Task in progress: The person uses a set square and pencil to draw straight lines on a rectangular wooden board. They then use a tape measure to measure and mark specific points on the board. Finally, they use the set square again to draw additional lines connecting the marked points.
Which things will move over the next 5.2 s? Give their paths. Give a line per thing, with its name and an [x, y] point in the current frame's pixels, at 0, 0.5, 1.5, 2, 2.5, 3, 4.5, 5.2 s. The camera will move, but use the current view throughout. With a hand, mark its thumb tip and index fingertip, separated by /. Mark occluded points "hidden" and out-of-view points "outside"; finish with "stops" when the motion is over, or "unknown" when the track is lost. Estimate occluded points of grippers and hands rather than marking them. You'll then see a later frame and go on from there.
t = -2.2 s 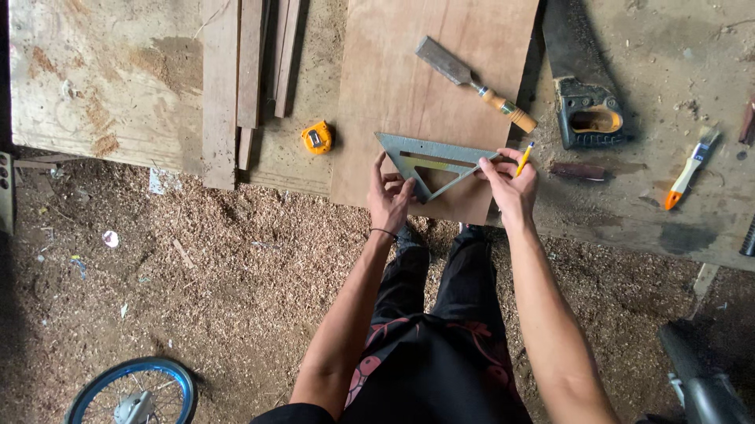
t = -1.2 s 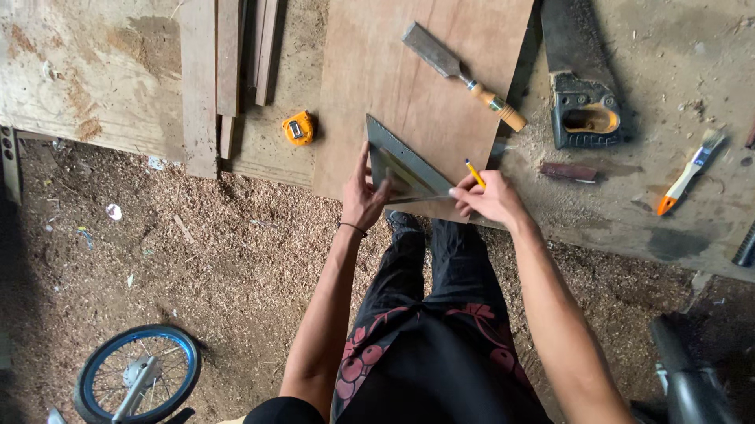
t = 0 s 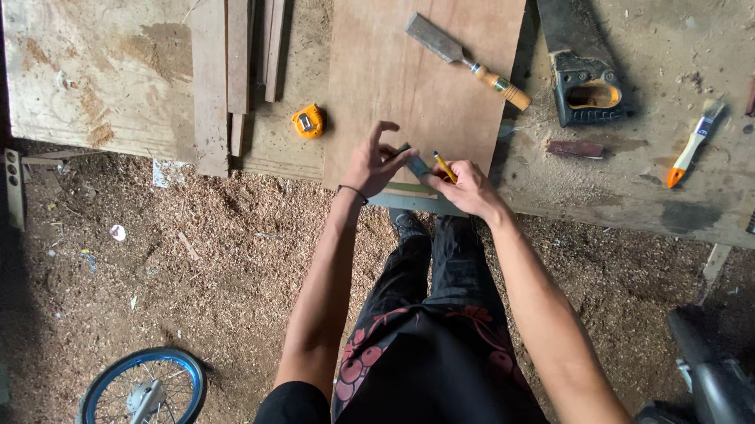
grey metal triangular set square: [412, 188] [424, 147] [438, 186] [456, 168] [484, 161] [481, 148] stops
yellow pencil: [445, 167] [465, 162] [497, 150] [495, 103] [477, 94] [480, 77] [489, 72] [489, 72]
left hand: [412, 153]/[393, 127] [415, 176]/[375, 137] [399, 198]/[399, 193] [446, 200]/[447, 208] [462, 187]/[457, 183] [456, 172]/[446, 171] [457, 164]/[447, 168] [452, 162]/[447, 168]
right hand: [427, 177]/[434, 182] [443, 163]/[444, 175] [472, 169]/[467, 162] [467, 120]/[475, 108] [463, 117]/[468, 103] [464, 102]/[473, 84] [465, 101]/[471, 76] [463, 103]/[467, 75]

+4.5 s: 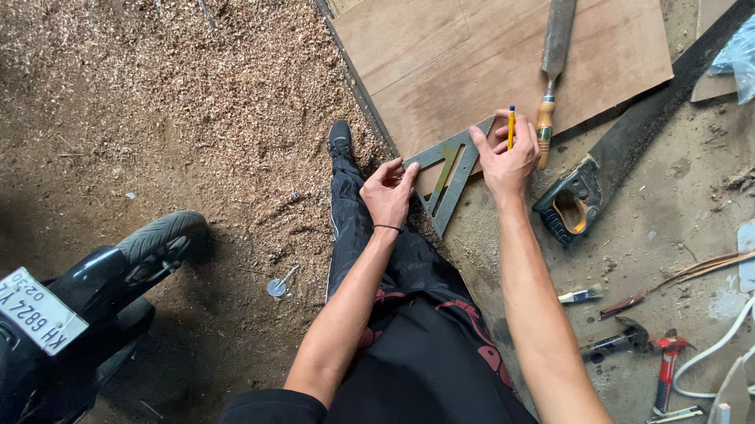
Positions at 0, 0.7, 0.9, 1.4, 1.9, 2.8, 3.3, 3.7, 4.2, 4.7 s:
grey metal triangular set square: [447, 172] [445, 170] [445, 171] [445, 169] [446, 169] [453, 156] [449, 153] [433, 159] stops
yellow pencil: [511, 128] [511, 129] [511, 130] [512, 130] [512, 130] [518, 125] [518, 123] [463, 115] [429, 128] [427, 128]
left hand: [414, 166]/[402, 159] [412, 161]/[402, 160] [411, 161]/[403, 161] [412, 161]/[403, 161] [413, 161]/[404, 162] [446, 186]/[447, 168] [456, 192]/[461, 155] [458, 193]/[461, 157] [462, 195]/[467, 164] [463, 194]/[468, 166]
right hand: [473, 128]/[497, 114] [470, 128]/[496, 110] [470, 129]/[496, 111] [470, 128]/[497, 110] [471, 128]/[497, 110] [472, 127]/[500, 114] [545, 89]/[517, 101] [477, 92]/[462, 110] [419, 132]/[417, 133] [414, 131]/[417, 134]

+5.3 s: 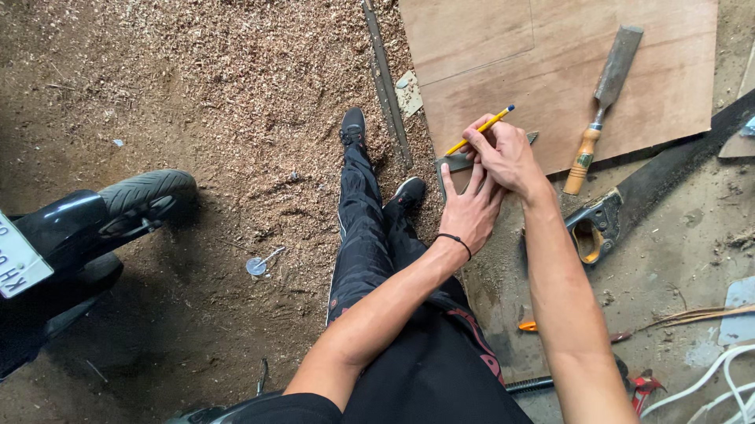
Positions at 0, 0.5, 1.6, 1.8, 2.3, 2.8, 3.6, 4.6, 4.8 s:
yellow pencil: [480, 131] [506, 122] [562, 108] [565, 106] [572, 104] [576, 105] [571, 106] [505, 136] [463, 145]
left hand: [492, 207]/[502, 177] [493, 206]/[500, 171] [498, 197]/[503, 176] [496, 197]/[502, 179] [491, 196]/[509, 154] [491, 198]/[509, 155] [493, 196]/[510, 153] [496, 200]/[506, 165] [497, 205]/[499, 177]
right hand: [467, 132]/[467, 137] [493, 124]/[491, 128] [550, 108]/[550, 113] [554, 107]/[552, 112] [561, 104]/[556, 109] [566, 103]/[561, 109] [558, 105]/[558, 111] [500, 129]/[512, 135] [466, 143]/[477, 143]

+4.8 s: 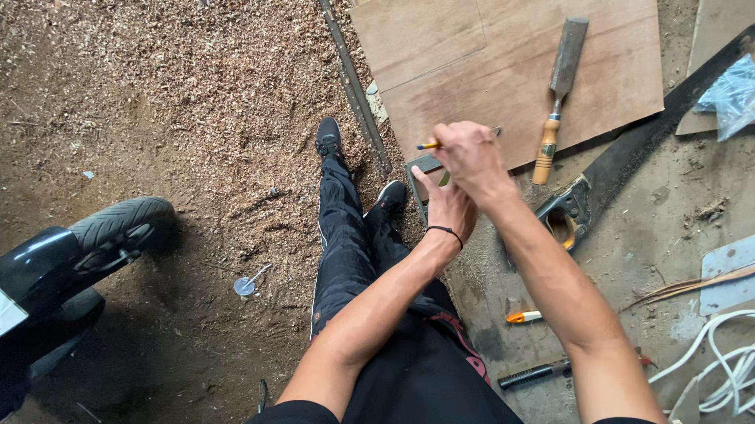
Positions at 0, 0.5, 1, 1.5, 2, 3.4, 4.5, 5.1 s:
grey metal triangular set square: [435, 173] [459, 155] [448, 160] [448, 177] [404, 155] [402, 102] stops
yellow pencil: [431, 145] [383, 159] [526, 154] [490, 167] [510, 169] stops
left hand: [471, 200]/[471, 173] [468, 189]/[474, 151] [456, 192]/[475, 150] [428, 178]/[420, 158] [378, 165]/[372, 153] [438, 167]/[371, 116] stops
right hand: [434, 143]/[443, 142] [372, 159]/[383, 159] [516, 146]/[511, 145] [465, 174]/[484, 164] [500, 162]/[497, 156] [499, 149]/[503, 156] [502, 147]/[503, 153] [502, 146]/[504, 150]

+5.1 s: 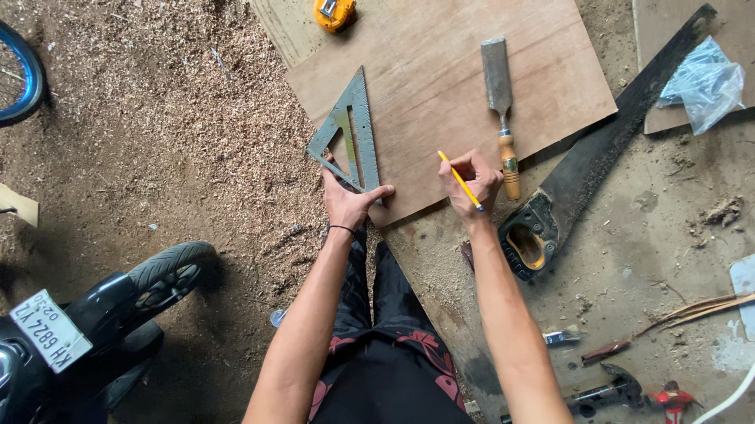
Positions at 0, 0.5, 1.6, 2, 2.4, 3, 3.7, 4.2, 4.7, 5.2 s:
grey metal triangular set square: [349, 135] [349, 136] [349, 139] [348, 139] [348, 139] [348, 137] [399, 147] [408, 141] stops
yellow pencil: [461, 180] [460, 180] [457, 184] [459, 183] [458, 184] [462, 182] [487, 170] [464, 181] [471, 184] [470, 185]
left hand: [391, 187]/[331, 155] [390, 187]/[332, 155] [390, 187]/[338, 154] [391, 188]/[337, 156] [390, 188]/[334, 157] [363, 161]/[296, 137] [397, 167]/[362, 136] [425, 183]/[372, 115] [423, 183]/[377, 111] [424, 181]/[377, 109]
right hand: [439, 162]/[451, 165] [441, 161]/[448, 160] [439, 166]/[447, 166] [441, 166]/[449, 165] [442, 164]/[450, 164] [444, 162]/[452, 165] [466, 153]/[466, 154] [434, 173]/[454, 160] [433, 181]/[461, 162] [436, 181]/[462, 163]

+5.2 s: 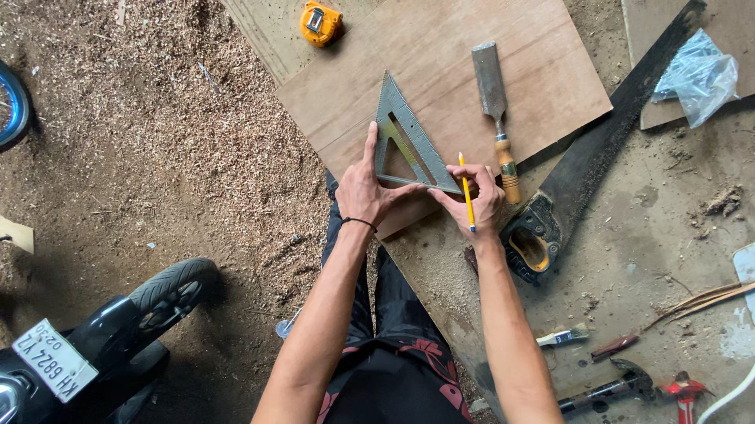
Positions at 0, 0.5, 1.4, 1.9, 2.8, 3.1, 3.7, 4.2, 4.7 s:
grey metal triangular set square: [405, 148] [405, 146] [407, 146] [405, 147] [399, 159] [393, 149] [397, 138] [398, 133] [395, 127]
left hand: [421, 190]/[369, 121] [409, 165]/[371, 125] [419, 167]/[381, 119] [400, 159]/[374, 122] [413, 142]/[388, 121] [417, 129]/[390, 92] [398, 91]/[393, 88] [402, 87]/[395, 87] [334, 103]/[308, 81]
right hand: [432, 189]/[458, 170] [434, 192]/[456, 169] [432, 193]/[450, 176] [433, 196]/[450, 181] [430, 187]/[450, 177] [427, 186]/[445, 179] [439, 171]/[460, 170] [438, 170]/[458, 166] [444, 166]/[452, 168]

